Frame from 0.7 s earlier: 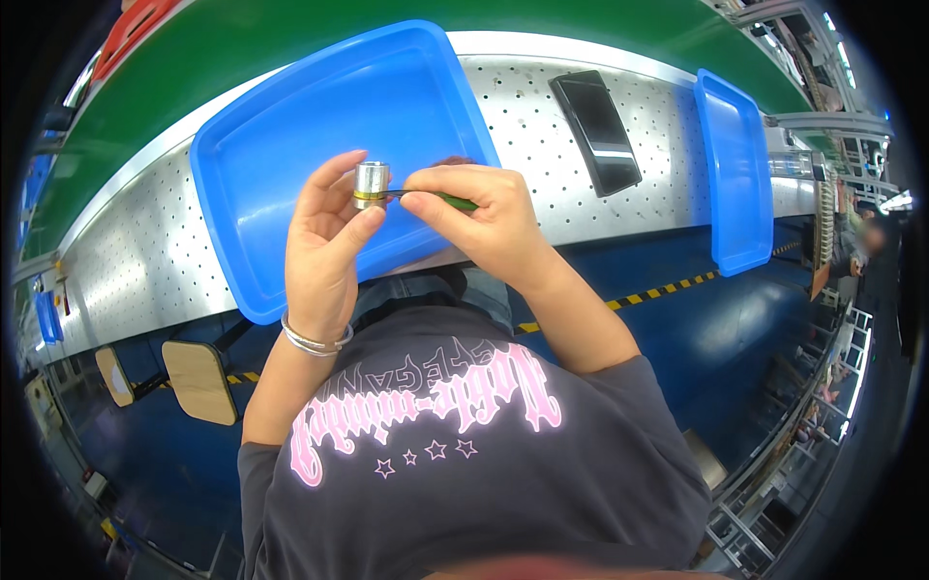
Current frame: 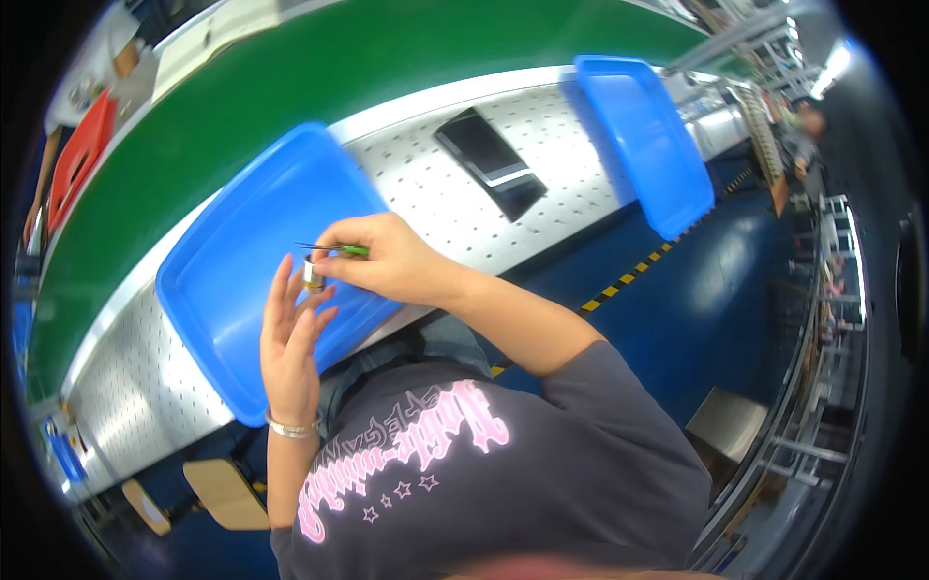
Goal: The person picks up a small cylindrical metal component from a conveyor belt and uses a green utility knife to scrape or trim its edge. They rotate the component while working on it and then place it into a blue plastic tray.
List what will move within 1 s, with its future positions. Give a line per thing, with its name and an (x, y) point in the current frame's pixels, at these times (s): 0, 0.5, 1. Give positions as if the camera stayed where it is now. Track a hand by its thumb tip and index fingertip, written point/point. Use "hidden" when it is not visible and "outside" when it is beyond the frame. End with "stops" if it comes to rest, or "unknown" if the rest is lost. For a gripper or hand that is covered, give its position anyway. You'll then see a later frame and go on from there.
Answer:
small silver metal cylinder: (314, 274) (346, 159) (376, 87)
green-handled utility knife: (337, 248) (376, 91) (401, 147)
left hand: (312, 308)/(296, 264) (344, 353)/(356, 317) (315, 375)/(317, 345)
right hand: (326, 263)/(322, 260) (367, 100)/(371, 98) (401, 158)/(401, 132)

